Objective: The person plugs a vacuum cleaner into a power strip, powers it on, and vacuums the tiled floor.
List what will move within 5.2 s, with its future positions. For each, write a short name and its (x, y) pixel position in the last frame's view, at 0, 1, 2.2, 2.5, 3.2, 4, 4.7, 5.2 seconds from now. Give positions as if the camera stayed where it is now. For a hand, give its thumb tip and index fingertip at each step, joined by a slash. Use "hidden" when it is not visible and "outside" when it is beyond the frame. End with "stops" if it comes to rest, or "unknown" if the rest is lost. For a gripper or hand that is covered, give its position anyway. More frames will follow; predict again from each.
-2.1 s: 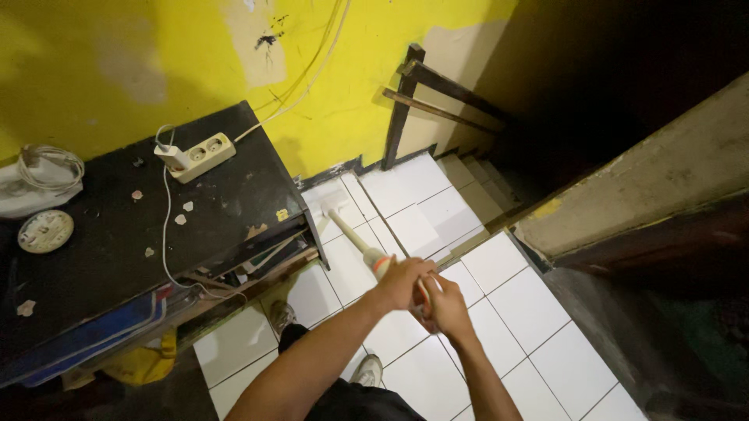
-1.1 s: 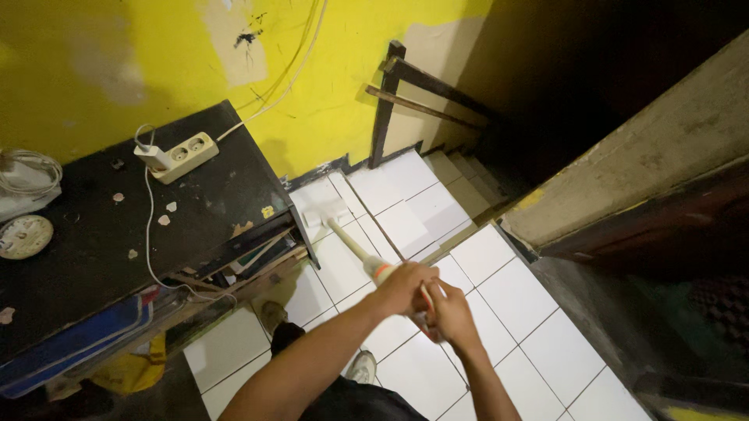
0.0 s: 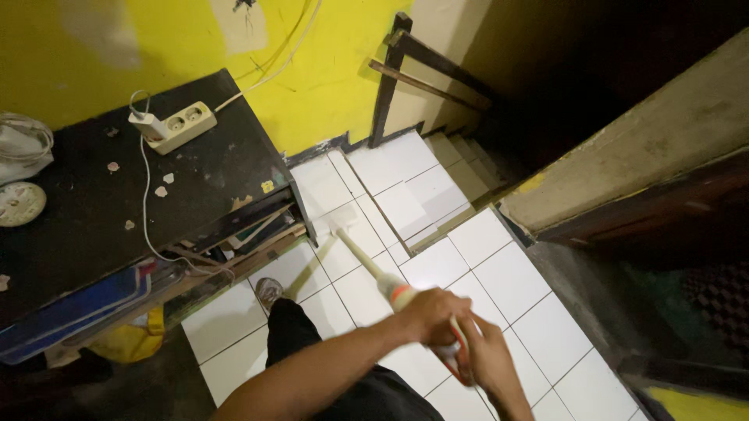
white stick vacuum cleaner with orange trim: (399, 294) (421, 341) outside (352, 394) (349, 364) (330, 388) (341, 377) (354, 389)
left hand: (458, 333)/(459, 317) (495, 389)/(492, 375) outside outside/(419, 416) (420, 388)/(421, 375) (404, 415)/(401, 400) (421, 403)/(416, 393) (441, 418)/(434, 403)
right hand: (459, 313)/(448, 320) (500, 388)/(495, 373) outside (423, 415)/outside (423, 374)/(413, 391) (397, 402)/(391, 420) (407, 398)/(403, 412) (435, 402)/(425, 419)

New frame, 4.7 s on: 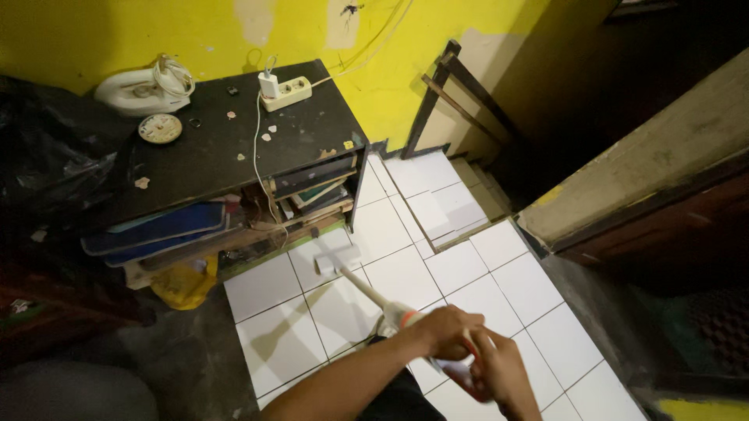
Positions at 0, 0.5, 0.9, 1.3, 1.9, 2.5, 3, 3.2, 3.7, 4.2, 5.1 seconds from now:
white stick vacuum cleaner with orange trim: (405, 317) (418, 327) (405, 326) (425, 353) (416, 326) (439, 344) (437, 348) (434, 355) (396, 332) (382, 329) (370, 336)
left hand: (475, 345)/(471, 336) (497, 354)/(490, 342) (471, 363)/(471, 351) (508, 383)/(500, 370) (482, 365)/(483, 355) (502, 392)/(508, 381) (512, 391)/(511, 374) (510, 392)/(511, 374) (469, 365)/(464, 350) (454, 358)/(452, 339) (437, 361)/(436, 346)
right hand: (472, 332)/(464, 346) (496, 336)/(483, 354) (470, 348)/(457, 361) (503, 365)/(489, 386) (489, 349)/(473, 364) (516, 376)/(496, 384) (518, 367)/(506, 387) (517, 372)/(510, 393) (471, 349)/(459, 365) (456, 336)/(450, 358) (440, 344)/(429, 360)

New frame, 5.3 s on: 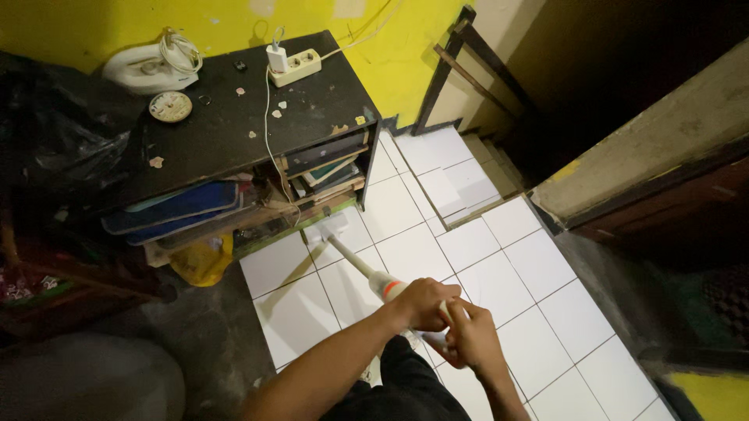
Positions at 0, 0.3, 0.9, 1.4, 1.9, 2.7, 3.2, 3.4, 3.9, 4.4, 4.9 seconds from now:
white stick vacuum cleaner with orange trim: (387, 288) (419, 311) (413, 280) (425, 298) (429, 292) (419, 289) (404, 307) (387, 297) (416, 371) (365, 342) (381, 389)
left hand: (455, 317)/(452, 303) (498, 331)/(491, 319) (483, 305)/(479, 293) (506, 320)/(500, 309) (505, 321)/(496, 309) (482, 327)/(481, 314) (473, 335)/(472, 319) (448, 327)/(447, 310) (488, 394)/(486, 377) (416, 370)/(416, 356) (452, 412)/(448, 389)
right hand: (454, 300)/(444, 315) (494, 313)/(484, 335) (482, 287)/(471, 306) (501, 304)/(490, 324) (499, 303)/(485, 317) (486, 312)/(472, 319) (480, 318)/(471, 339) (449, 315)/(442, 327) (495, 374)/(484, 393) (419, 365)/(411, 366) (450, 419)/(438, 403)

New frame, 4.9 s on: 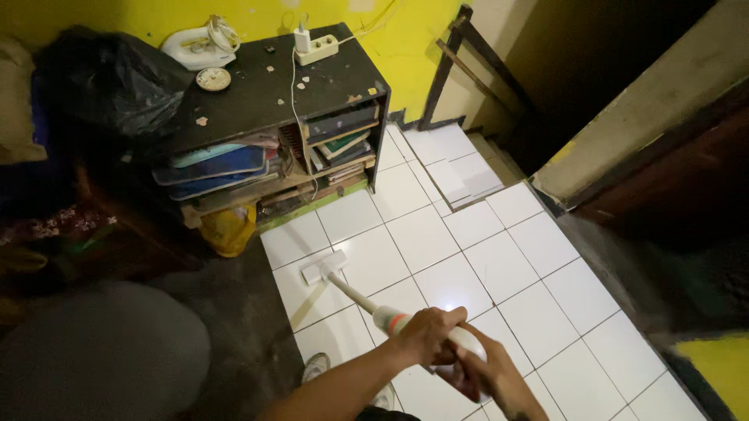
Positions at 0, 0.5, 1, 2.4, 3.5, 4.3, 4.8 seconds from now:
white stick vacuum cleaner with orange trim: (393, 323) (334, 282) (329, 298) (370, 316) (369, 291) (387, 300) (394, 282)
left hand: (458, 348)/(455, 328) (388, 308)/(387, 294) (393, 319)/(392, 308) (446, 347)/(441, 336) (425, 325)/(423, 318) (446, 340)/(442, 331) (451, 322)/(447, 313)
right hand: (455, 337)/(445, 334) (379, 301)/(378, 292) (379, 310)/(383, 309) (422, 354)/(431, 329) (392, 327)/(412, 304) (428, 329)/(440, 313) (427, 331)/(440, 302)

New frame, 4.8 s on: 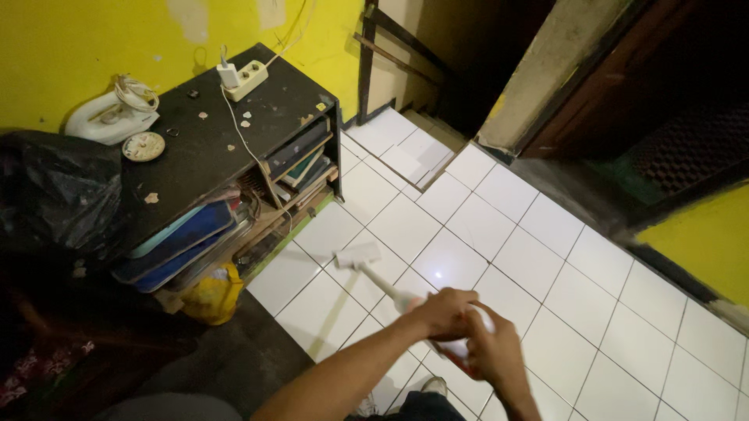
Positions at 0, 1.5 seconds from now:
white stick vacuum cleaner with orange trim: (411, 304) (438, 196)
left hand: (481, 324)/(472, 316) (483, 218)/(478, 210)
right hand: (461, 342)/(464, 309) (482, 199)/(478, 203)

